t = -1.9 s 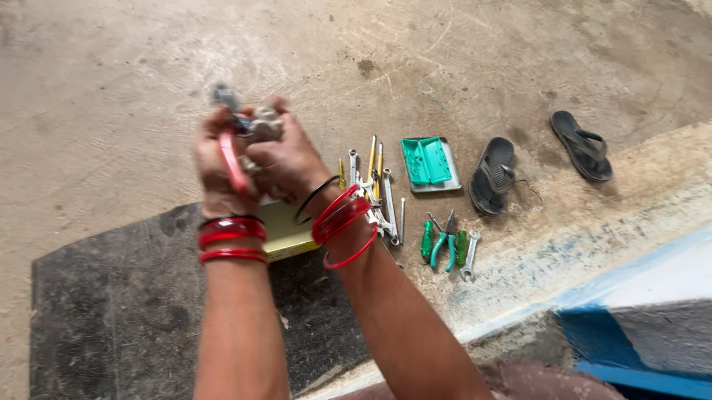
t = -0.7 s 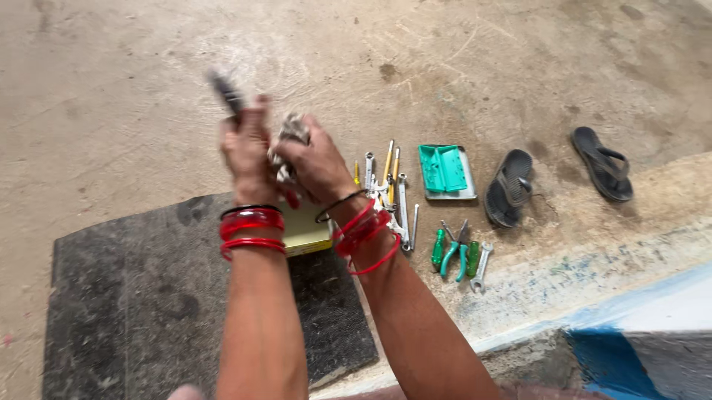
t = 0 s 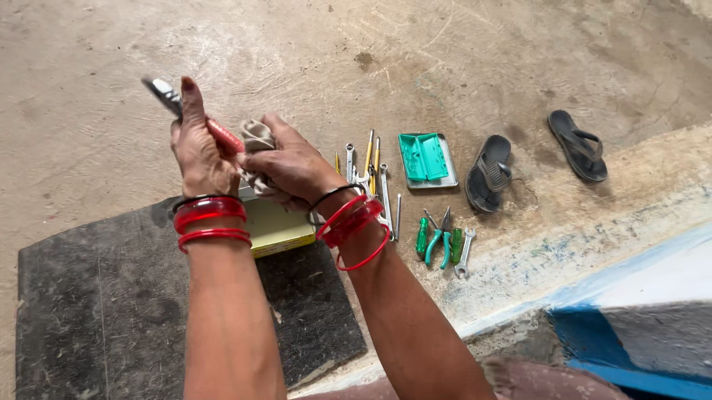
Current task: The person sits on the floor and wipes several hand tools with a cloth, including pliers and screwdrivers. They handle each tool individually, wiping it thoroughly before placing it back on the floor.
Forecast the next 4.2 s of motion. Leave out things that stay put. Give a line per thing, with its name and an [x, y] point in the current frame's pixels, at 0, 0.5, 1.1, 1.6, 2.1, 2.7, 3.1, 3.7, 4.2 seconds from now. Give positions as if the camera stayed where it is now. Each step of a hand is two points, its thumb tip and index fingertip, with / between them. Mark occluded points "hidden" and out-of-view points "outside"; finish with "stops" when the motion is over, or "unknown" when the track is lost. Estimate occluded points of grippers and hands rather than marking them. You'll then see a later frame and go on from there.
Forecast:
red-handled pliers: [211, 128] [233, 125] [321, 118] [343, 122] [359, 138] [340, 120] [355, 138] [354, 118] [355, 132]
beige wiping cloth: [258, 150] [263, 151] [342, 79] [390, 76] [409, 68] [380, 58] [403, 88] [395, 66] [400, 82]
left hand: [180, 84]/[200, 114] [223, 91]/[231, 109] [328, 137]/[315, 97] [338, 160]/[327, 125] [369, 163]/[370, 172] [341, 127]/[327, 137] [367, 163]/[365, 173] [357, 124]/[338, 139] [375, 161]/[368, 163]
right hand: [249, 161]/[256, 141] [255, 152]/[266, 133] [316, 71]/[336, 37] [378, 48]/[378, 46] [403, 44]/[392, 33] [360, 55]/[368, 50] [403, 45]/[388, 52] [392, 43]/[384, 61] [388, 45]/[386, 55]

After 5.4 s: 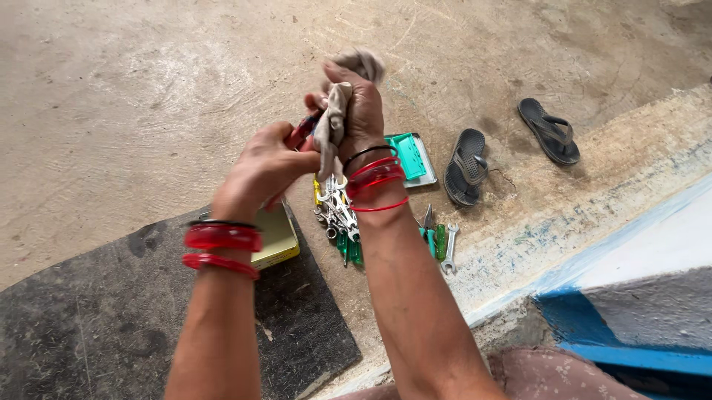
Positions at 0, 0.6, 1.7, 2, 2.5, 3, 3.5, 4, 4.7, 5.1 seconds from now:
red-handled pliers: [304, 133] [297, 144] [292, 135] [299, 149] [306, 162] [322, 147] [337, 147] [339, 153] [418, 190] [474, 304]
beige wiping cloth: [342, 102] [335, 98] [330, 99] [338, 103] [311, 89] [341, 105] [348, 119] [325, 151] [429, 203] [381, 199]
left hand: [319, 153]/[308, 151] [317, 164]/[315, 161] [307, 133]/[286, 126] [303, 166]/[316, 156] [290, 153]/[288, 158] [333, 168]/[322, 161] [322, 168]/[325, 156] [327, 190]/[311, 187] [337, 169]/[332, 174] [332, 173]/[326, 174]
right hand: [328, 56]/[334, 65] [313, 76]/[310, 64] [328, 61]/[328, 70] [315, 75]/[314, 71] [291, 89]/[294, 89] [327, 76]/[325, 84] [337, 92]/[341, 84] [307, 159]/[304, 161] [427, 212]/[428, 210] [389, 205]/[388, 205]

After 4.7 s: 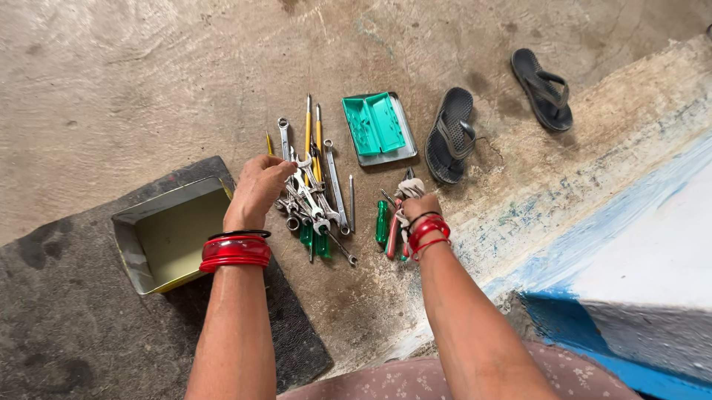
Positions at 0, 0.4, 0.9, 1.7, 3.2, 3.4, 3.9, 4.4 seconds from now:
red-handled pliers: [402, 218] outside stops
beige wiping cloth: [409, 192] [352, 190] [349, 177] outside hidden hidden hidden hidden
thin metal screwdriver shaft: [352, 202] [352, 202] [320, 182] hidden hidden hidden hidden hidden
left hand: [293, 163]/[288, 166] [287, 167]/[279, 166] [248, 166]/[246, 159] unknown
right hand: [407, 203]/[408, 199] [362, 197]/[361, 196] [337, 182]/[339, 182] outside unknown

